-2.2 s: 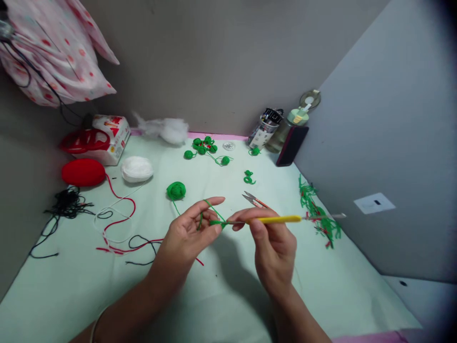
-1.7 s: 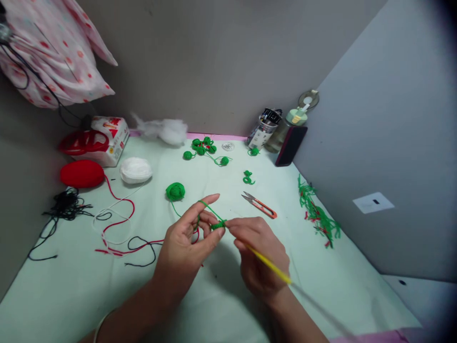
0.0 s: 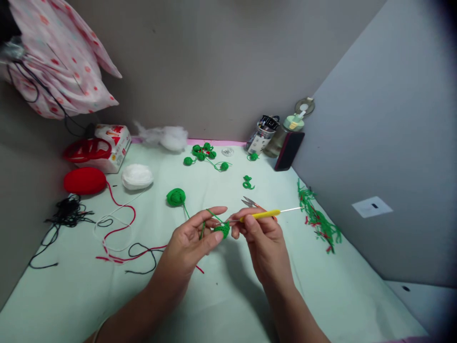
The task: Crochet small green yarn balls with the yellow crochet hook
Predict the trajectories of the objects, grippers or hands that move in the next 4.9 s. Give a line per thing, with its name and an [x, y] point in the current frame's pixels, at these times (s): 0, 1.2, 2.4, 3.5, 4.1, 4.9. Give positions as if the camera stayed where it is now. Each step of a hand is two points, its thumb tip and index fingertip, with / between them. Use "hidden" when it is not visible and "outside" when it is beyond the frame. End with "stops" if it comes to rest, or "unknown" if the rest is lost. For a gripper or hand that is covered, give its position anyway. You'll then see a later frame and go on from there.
yellow crochet hook: [261, 215] [255, 270] [271, 216] [269, 252] [273, 217] [279, 232]
right hand: [245, 214]/[235, 218] [237, 239]/[223, 232] [252, 218]/[240, 223] [241, 231]/[231, 224] [252, 219]/[239, 223] [251, 224]/[239, 228]

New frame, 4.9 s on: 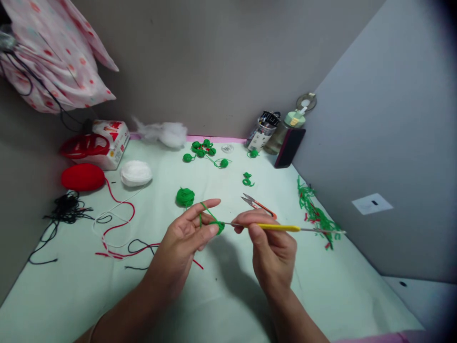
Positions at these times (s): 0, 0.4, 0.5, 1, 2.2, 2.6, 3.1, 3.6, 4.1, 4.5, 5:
yellow crochet hook: [278, 228] [265, 225] [265, 236] [265, 224] [277, 220] [271, 218] [282, 234] [267, 211] [243, 274] [270, 224] [278, 221]
right hand: [251, 220]/[238, 224] [239, 221]/[229, 221] [232, 228]/[222, 224] [242, 218]/[234, 219] [250, 219]/[239, 221] [248, 216]/[238, 219] [246, 224]/[235, 220] [252, 211]/[240, 217] [229, 242]/[212, 233] [247, 220]/[236, 221] [248, 219]/[239, 220]

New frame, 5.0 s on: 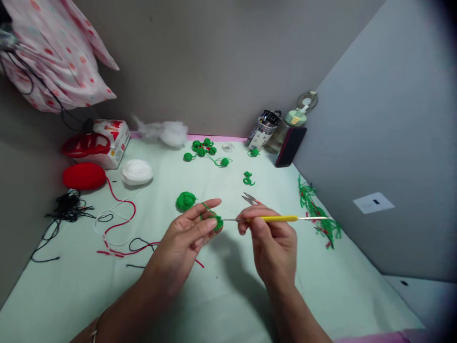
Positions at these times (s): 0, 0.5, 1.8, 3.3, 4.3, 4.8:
yellow crochet hook: [278, 219] [273, 215] [269, 215] [255, 235] [300, 248] [294, 258]
small green crochet piece: [218, 224] [219, 225] [223, 229] [221, 224] [284, 300] [264, 294]
green yarn ball: [186, 201] [186, 201] [186, 201] [186, 201] [186, 201] [178, 209]
left hand: [222, 217]/[222, 203] [221, 221]/[221, 203] [227, 224]/[226, 205] [222, 217]/[216, 196] [215, 220]/[216, 237] [175, 215]/[184, 204]
right hand: [248, 218]/[239, 219] [250, 215]/[238, 218] [249, 212]/[238, 214] [223, 228]/[223, 225] [310, 305]/[299, 286] [286, 297]/[282, 280]

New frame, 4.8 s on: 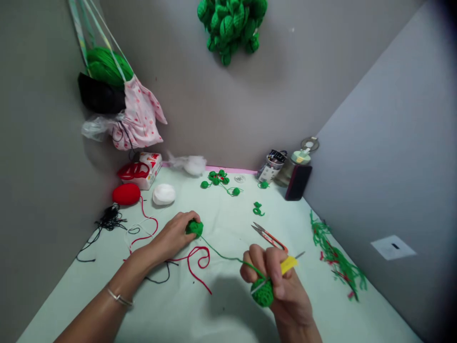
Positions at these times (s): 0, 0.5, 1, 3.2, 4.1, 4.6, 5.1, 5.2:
yellow crochet hook: [285, 267] hidden outside [282, 313] outside outside outside outside
small green crochet piece: [262, 293] hidden outside [259, 334] outside outside outside outside
green yarn ball: [195, 228] [195, 233] [193, 241] [206, 195] stops
left hand: [191, 234]/[200, 225] [197, 236]/[195, 224] [199, 246]/[197, 233] unknown

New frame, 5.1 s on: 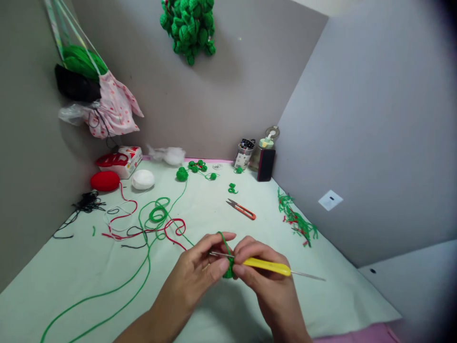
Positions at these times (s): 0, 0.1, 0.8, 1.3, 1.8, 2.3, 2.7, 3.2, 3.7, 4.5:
yellow crochet hook: [267, 266] [265, 267] [262, 268] [267, 245] [280, 279] [281, 264] [267, 285] [270, 246] [271, 295] [272, 267]
small green crochet piece: [228, 268] [228, 267] [227, 263] [226, 262] [221, 259] [224, 257] [226, 259] [229, 260] [227, 261] [226, 257]
left hand: [228, 256]/[233, 236] [230, 257]/[231, 233] [231, 260]/[222, 222] [231, 257]/[222, 224] [227, 258]/[218, 226] [230, 252]/[227, 228] [231, 249]/[230, 233] [230, 252]/[230, 234] [232, 252]/[230, 233] [233, 254]/[228, 230]
right hand: [230, 265]/[234, 265] [229, 262]/[234, 263] [238, 257]/[227, 255] [252, 244]/[241, 252] [247, 268]/[237, 263] [252, 257]/[241, 258] [243, 262]/[234, 255] [253, 245]/[242, 251] [244, 266]/[232, 259] [243, 254]/[236, 252]

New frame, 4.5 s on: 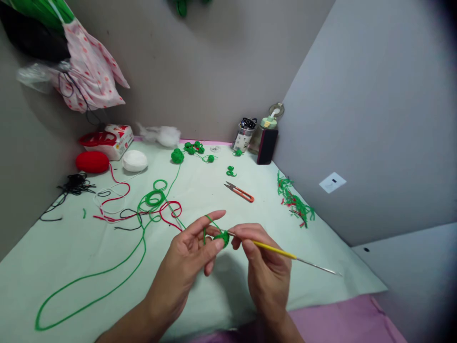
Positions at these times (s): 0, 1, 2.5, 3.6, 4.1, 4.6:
yellow crochet hook: [273, 250] [268, 225] [269, 285] [276, 243] [275, 234] [258, 302]
small green crochet piece: [223, 239] [220, 249] [223, 244] [226, 243] [230, 246] [219, 242]
left hand: [230, 236]/[225, 212] [226, 240]/[233, 219] [230, 246]/[226, 219] [232, 239]/[229, 215] [232, 241]/[232, 221] [226, 244]/[221, 214]
right hand: [241, 236]/[233, 234] [253, 225]/[243, 236] [239, 255]/[225, 251] [246, 235]/[235, 236] [255, 231]/[243, 235] [234, 256]/[219, 250]

